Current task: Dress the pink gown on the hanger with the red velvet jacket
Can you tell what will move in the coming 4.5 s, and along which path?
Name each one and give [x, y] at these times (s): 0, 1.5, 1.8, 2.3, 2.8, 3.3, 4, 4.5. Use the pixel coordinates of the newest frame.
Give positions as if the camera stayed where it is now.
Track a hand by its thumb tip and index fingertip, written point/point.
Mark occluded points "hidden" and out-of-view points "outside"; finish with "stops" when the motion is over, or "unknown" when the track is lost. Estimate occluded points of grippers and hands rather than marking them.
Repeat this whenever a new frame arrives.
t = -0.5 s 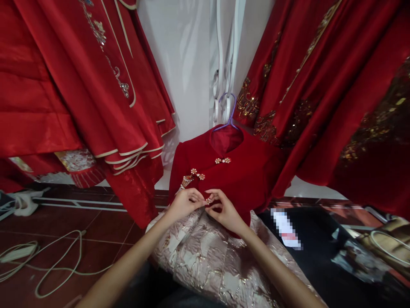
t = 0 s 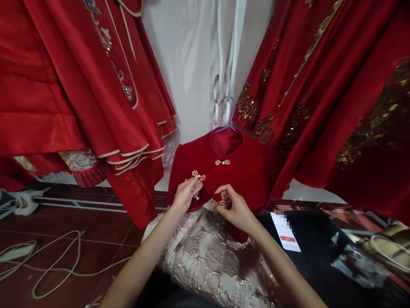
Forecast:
red velvet jacket: [224, 175] [230, 170] [222, 174] [225, 167] [225, 152] [226, 146] [234, 171] [168, 201]
pink brocade gown: [211, 257] [211, 257] [211, 257] [211, 257] [211, 257] [211, 257] [224, 232] [226, 230]
purple wire hanger: [229, 126] [229, 126] [229, 126] [229, 126] [229, 126] [229, 126] [229, 126] [228, 134]
left hand: [199, 176]/[200, 177] [227, 158]/[225, 163] [216, 160]/[214, 160] [208, 165]/[200, 150] [194, 162]/[187, 151] [183, 152]/[181, 133] [174, 177]/[179, 182] [189, 146]/[190, 141]
right hand: [219, 205]/[218, 194] [223, 219]/[218, 212] [215, 222]/[213, 218] [221, 211]/[228, 199] [229, 172]/[244, 163] [247, 154]/[266, 141] [271, 175]/[264, 172] [275, 152]/[272, 149]

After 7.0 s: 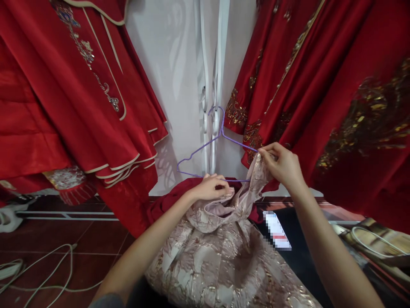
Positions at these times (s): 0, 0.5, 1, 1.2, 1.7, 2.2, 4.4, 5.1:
red velvet jacket: [179, 195] [179, 195] [179, 195] [179, 195] [179, 195] [163, 211] [215, 164] [216, 165]
left hand: [234, 192]/[228, 196] [164, 164]/[165, 166] [163, 169]/[165, 170] [171, 161]/[173, 159] [186, 155]/[183, 155] [178, 191]/[178, 187] unknown
right hand: [260, 152]/[261, 153] [256, 154]/[260, 158] [256, 154]/[259, 157] [255, 155]/[257, 159] [246, 151]/[242, 152] [246, 154]/[243, 156] [230, 154]/[231, 150] [228, 144]/[236, 151]

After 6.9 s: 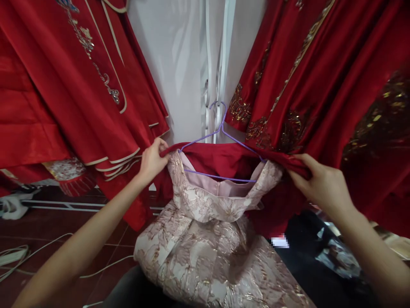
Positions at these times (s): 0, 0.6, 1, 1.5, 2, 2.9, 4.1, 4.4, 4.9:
red velvet jacket: [221, 163] [220, 173] [223, 173] [218, 177] [217, 177] [217, 179] [217, 178] [218, 174] [217, 178]
left hand: [169, 155]/[168, 149] [205, 171]/[206, 164] [196, 173]/[196, 167] [211, 171]/[210, 165] [212, 170]/[213, 168] [216, 174]/[216, 173] [215, 172]/[214, 173] [216, 172]/[219, 174] [201, 190]/[212, 195]
right hand: [287, 168]/[287, 161] [210, 179]/[210, 175] [231, 176]/[234, 167] [220, 179]/[223, 166] [219, 170]/[220, 166] [220, 171]/[220, 165] [214, 192]/[224, 183] [237, 189]/[244, 186] [207, 210]/[211, 190]

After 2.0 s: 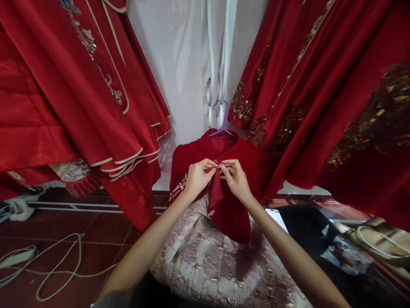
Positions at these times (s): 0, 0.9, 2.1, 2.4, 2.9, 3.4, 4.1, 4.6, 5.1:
left hand: [216, 169]/[217, 167] [221, 172]/[220, 171] [219, 171]/[218, 172] [220, 171]/[223, 173] [206, 189]/[216, 193] [197, 192]/[207, 192] [195, 195]/[193, 178] [191, 183]/[190, 178] [190, 178]/[189, 175]
right hand: [223, 168]/[224, 165] [224, 170]/[223, 163] [218, 190]/[228, 181] [242, 187]/[249, 184] [213, 208]/[215, 188] [211, 202]/[211, 194] [213, 200]/[216, 197] [212, 196]/[214, 193] [198, 176]/[196, 173]

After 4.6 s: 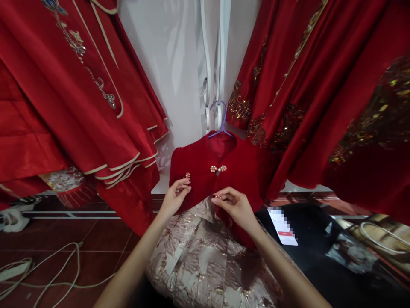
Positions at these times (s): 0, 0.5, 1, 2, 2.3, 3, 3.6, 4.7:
left hand: [191, 187]/[190, 181] [189, 182]/[188, 179] [193, 182]/[191, 177] [182, 202]/[181, 197] [179, 207]/[180, 206] [207, 240]/[215, 228] [195, 212]/[195, 207] [191, 207]/[190, 205]
right hand: [213, 201]/[215, 198] [198, 180]/[196, 177] [197, 180]/[194, 178] [215, 200]/[214, 197] [207, 211]/[209, 208] [218, 201]/[219, 200] [214, 202]/[215, 201] [201, 205]/[197, 202]

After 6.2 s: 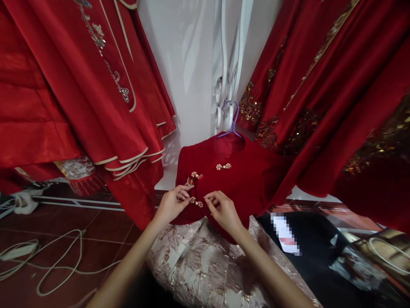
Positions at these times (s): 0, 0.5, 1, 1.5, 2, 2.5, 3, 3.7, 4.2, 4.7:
red velvet jacket: [225, 180] [225, 179] [225, 180] [226, 180] [227, 178] [228, 179] [230, 181] [231, 172] [228, 153] [172, 182]
pink brocade gown: [210, 261] [210, 261] [210, 261] [210, 261] [210, 261] [210, 261] [210, 261] [210, 261] [210, 261] [230, 237]
left hand: [190, 199]/[191, 193] [196, 206]/[197, 203] [198, 203]/[197, 204] [202, 188]/[201, 188] [202, 179]/[200, 180] [210, 171]/[213, 179] [231, 170]/[230, 171] [193, 159]/[196, 138] [186, 145]/[186, 143] [163, 167]/[161, 165]
right hand: [209, 201]/[206, 200] [207, 214]/[205, 203] [205, 217]/[204, 204] [217, 215]/[217, 210] [221, 215]/[221, 209] [226, 219]/[226, 210] [255, 229]/[251, 216] [228, 169]/[242, 158] [262, 160]/[271, 159] [266, 154]/[271, 161]

